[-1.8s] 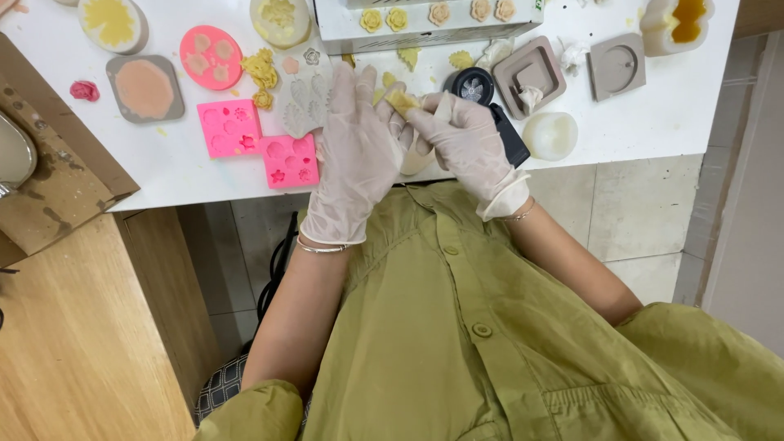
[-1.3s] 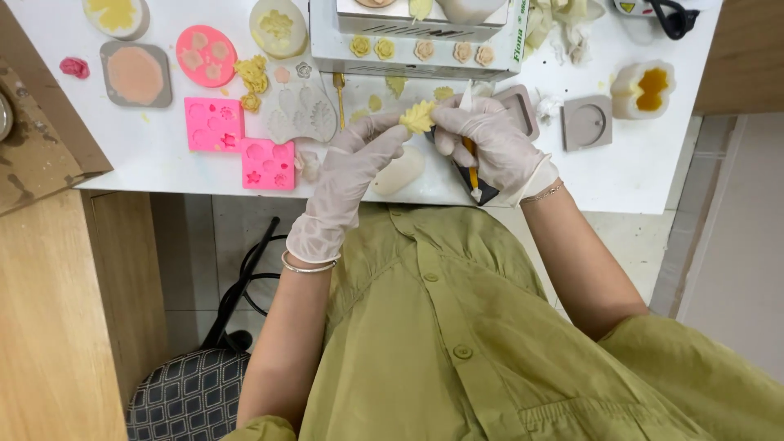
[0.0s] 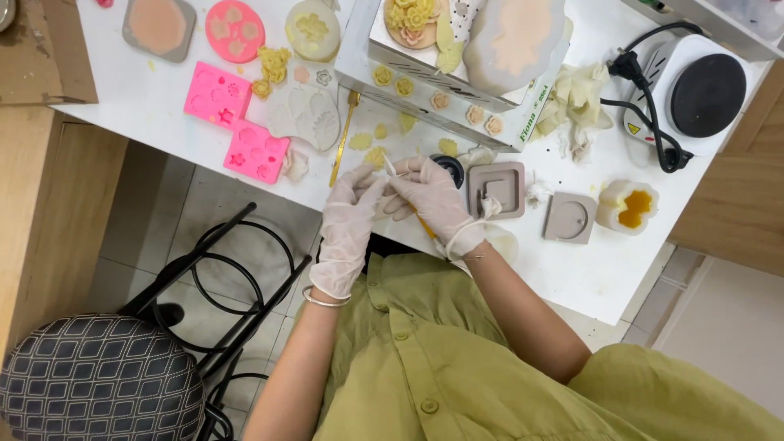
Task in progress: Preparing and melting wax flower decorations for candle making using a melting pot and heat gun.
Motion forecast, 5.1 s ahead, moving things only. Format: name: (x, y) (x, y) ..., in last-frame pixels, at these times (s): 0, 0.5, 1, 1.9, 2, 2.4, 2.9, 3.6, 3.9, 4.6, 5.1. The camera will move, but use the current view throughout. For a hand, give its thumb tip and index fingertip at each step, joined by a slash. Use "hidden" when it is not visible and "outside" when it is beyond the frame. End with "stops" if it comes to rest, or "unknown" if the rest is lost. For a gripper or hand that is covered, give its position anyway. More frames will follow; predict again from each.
yellow-handled carving tool: (414, 208) (423, 214) (407, 218) (447, 201) (451, 217) (487, 234) (556, 204) (507, 152) (506, 156) (492, 162) (489, 161)
yellow serrated wax leaf: (376, 157) (370, 158) (357, 155) (403, 169) (403, 169) (403, 169) (403, 169) hidden hidden hidden hidden
pale yellow veined wax leaf: (445, 33) (445, 33) (445, 33) (445, 33) (445, 33) hidden hidden hidden (448, 144) (438, 145) (437, 143)
left hand: (380, 184)/(373, 167) (389, 169)/(391, 168) (378, 184)/(368, 173) (435, 74)/(438, 13) (478, 72)/(505, 7) (491, 81)/(512, 51) (521, 105)/(569, 101) (452, 180)/(455, 130) (436, 146)/(451, 126) (430, 140)/(440, 122) (426, 135)/(435, 118)
right hand: (394, 178)/(394, 175) (407, 184)/(400, 187) (394, 199)/(399, 179) (435, 187)/(451, 183) (441, 203)/(453, 202) (478, 220)/(488, 218) (562, 164)/(541, 146) (461, 157)/(466, 159) (502, 143)/(499, 134) (463, 164)/(459, 153) (464, 165)/(458, 153)

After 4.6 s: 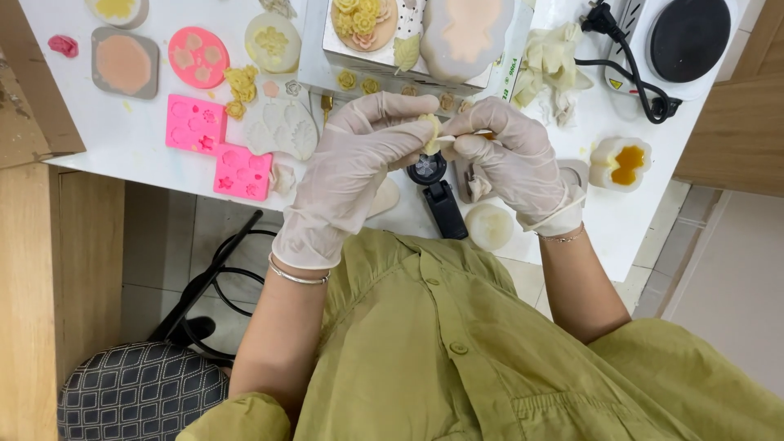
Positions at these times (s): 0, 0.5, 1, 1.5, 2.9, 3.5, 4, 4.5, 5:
pale yellow veined wax leaf: (430, 132) (429, 132) (437, 129) (430, 124) (437, 132) (442, 137) (450, 139) (452, 135) (449, 132)
left hand: (420, 127)/(427, 107) (415, 123)/(422, 104) (417, 121)/(424, 99) (404, 113)/(412, 94) (416, 120)/(419, 107) (419, 121)/(419, 117) (429, 128)/(444, 112) (433, 128)/(446, 111) (428, 127)/(439, 103)
right hand: (457, 145)/(451, 134) (458, 145)/(451, 134) (451, 151)/(447, 142) (463, 137)/(457, 122) (458, 150)/(450, 134) (463, 143)/(464, 120) (463, 143)/(469, 122) (465, 138)/(472, 119) (467, 137)/(473, 117)

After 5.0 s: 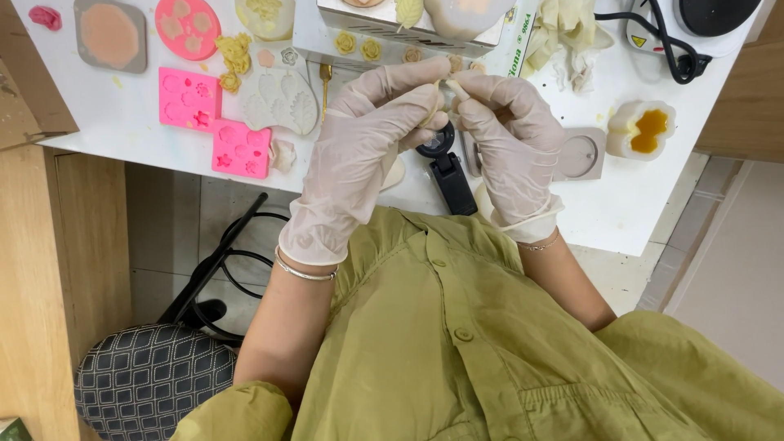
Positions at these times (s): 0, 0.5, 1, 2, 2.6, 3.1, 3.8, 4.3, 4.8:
yellow-handled carving tool: (490, 118) (493, 121) (490, 126) (499, 114) (501, 117) (497, 118) (501, 115) (471, 133) (447, 93)
pale yellow veined wax leaf: (441, 89) (425, 91) (422, 118) (428, 128) (432, 127) (430, 120) (432, 118) (419, 108) (348, 68)
pale yellow-green wax leaf: (409, 11) (409, 11) (409, 11) (409, 11) (409, 11) (409, 11) (409, 11) (409, 11) outside
left hand: (422, 92)/(434, 67) (414, 94)/(424, 66) (423, 139)/(402, 62) (428, 140)/(432, 85) (432, 138)/(438, 88) (428, 134)/(436, 91) (427, 128)/(435, 91) (418, 121)/(412, 85) (353, 80)/(343, 42)
right hand: (465, 105)/(472, 83) (481, 97)/(479, 81) (461, 104)/(446, 95) (462, 129)/(466, 122) (458, 141)/(459, 119) (456, 141)/(456, 125) (468, 124)/(467, 100) (427, 131)/(432, 116) (403, 58)/outside

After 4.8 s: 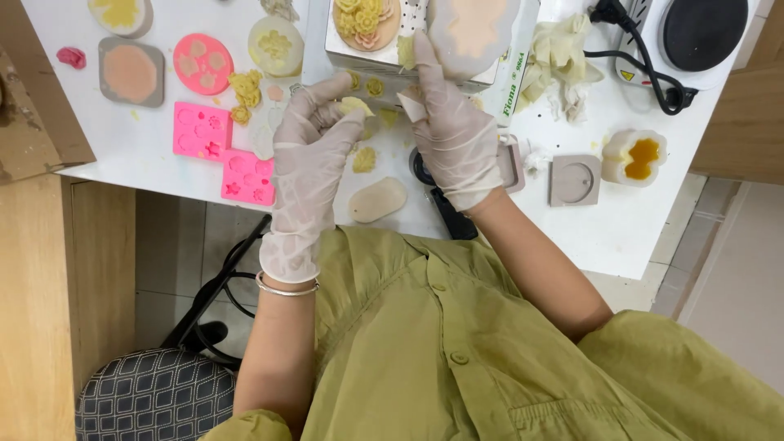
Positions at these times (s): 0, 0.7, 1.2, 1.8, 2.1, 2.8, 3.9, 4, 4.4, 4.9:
yellow-handled carving tool: (447, 129) (483, 143) (511, 160) (529, 177) (504, 154) (487, 151) (465, 143) (468, 157) (498, 206) (450, 199)
pale yellow veined wax leaf: (355, 108) (376, 84) (407, 53) (417, 59) (415, 55) (420, 10) stops
pale yellow-green wax leaf: (407, 51) (431, 95) (470, 120) (483, 138) (452, 117) (433, 115) (420, 26) stops
small yellow serrated wax leaf: hidden hidden hidden hidden hidden hidden (345, 144) (345, 144) (354, 140) (368, 134)
left hand: (360, 119)/(350, 84) (362, 90)/(361, 77) (402, 61)/(390, 42) (398, 95)/(382, 70) (404, 96)/(394, 48) (406, 92)/(394, 28) (359, 170)/(334, 155) (356, 151)/(333, 149) (352, 141)/(339, 137) (338, 125)/(349, 122)
right hand: (406, 97)/(423, 38) (434, 106)/(436, 76) (460, 135)/(469, 108) (470, 158)/(470, 141) (446, 127)/(441, 112) (436, 127)/(429, 100) (425, 91)/(430, 43) (453, 114)/(452, 71) (480, 168)/(480, 153) (430, 154)/(404, 158)

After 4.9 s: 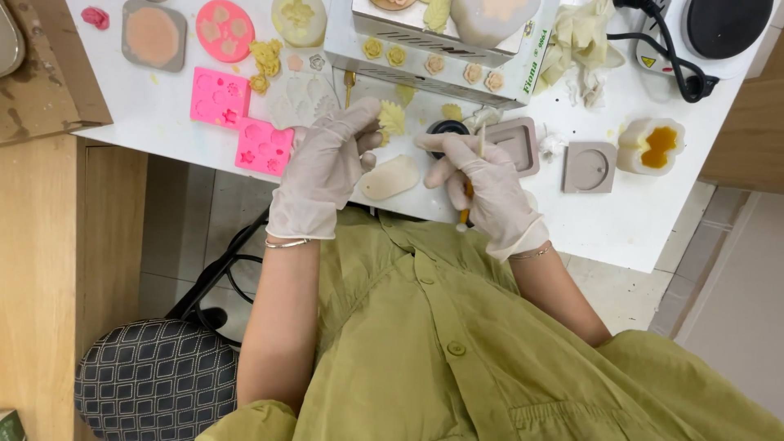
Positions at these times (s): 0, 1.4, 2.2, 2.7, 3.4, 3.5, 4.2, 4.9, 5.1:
yellow-handled carving tool: (470, 186) (468, 161) (457, 156) (459, 151) (464, 148) (464, 146) (459, 134) (473, 135) (475, 135)
small yellow serrated wax leaf: (391, 119) (421, 93) (437, 99) (442, 101) (441, 94) (436, 89) (431, 94) (440, 108) (443, 114)
left hand: (362, 109)/(372, 107) (404, 82)/(419, 73) (406, 92)/(418, 69) (411, 94)/(423, 81) (413, 92)/(421, 75) (412, 88)/(421, 69) (406, 76)/(424, 68) (421, 90)/(438, 90) (423, 95)/(437, 97)
right hand: (452, 140)/(426, 144) (439, 154)/(443, 123) (430, 144)/(451, 112) (431, 141)/(448, 112) (437, 133)/(450, 106) (438, 130)/(451, 103) (427, 123)/(444, 92) (444, 121)/(459, 92) (447, 120)/(459, 93)

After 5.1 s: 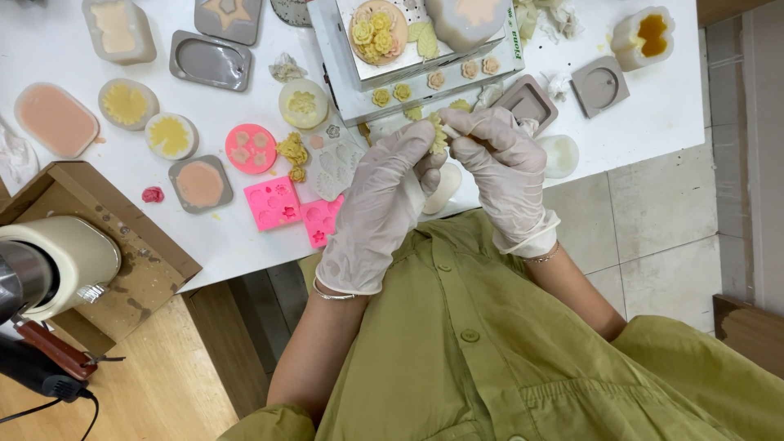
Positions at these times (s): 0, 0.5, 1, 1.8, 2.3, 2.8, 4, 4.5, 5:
yellow-handled carving tool: (483, 147) (489, 146) (523, 155) (460, 172) (466, 175) hidden (499, 136) (503, 156) (486, 166)
yellow serrated wax leaf: (410, 158) (410, 158) (410, 158) (410, 158) (410, 158) (410, 158) (466, 161) (466, 134) (418, 139)
small yellow serrated wax leaf: (437, 134) (429, 128) (398, 149) (391, 149) (391, 149) (391, 149) (391, 149) (391, 149) hidden
left hand: (417, 134)/(428, 127) (410, 131)/(419, 119) (385, 144)/(382, 131) (403, 150)/(398, 136) (407, 151)/(391, 121) (402, 178)/(388, 158) (464, 170)/(458, 173) (441, 151)/(455, 149) (417, 146)/(419, 152)
right hand: (450, 146)/(450, 118) (458, 137)/(451, 108) (493, 150)/(493, 135) (446, 172)/(460, 131) (451, 179)/(451, 141) (453, 165)/(439, 128) (476, 134)/(471, 146) (490, 126)/(482, 139) (469, 141)/(446, 141)

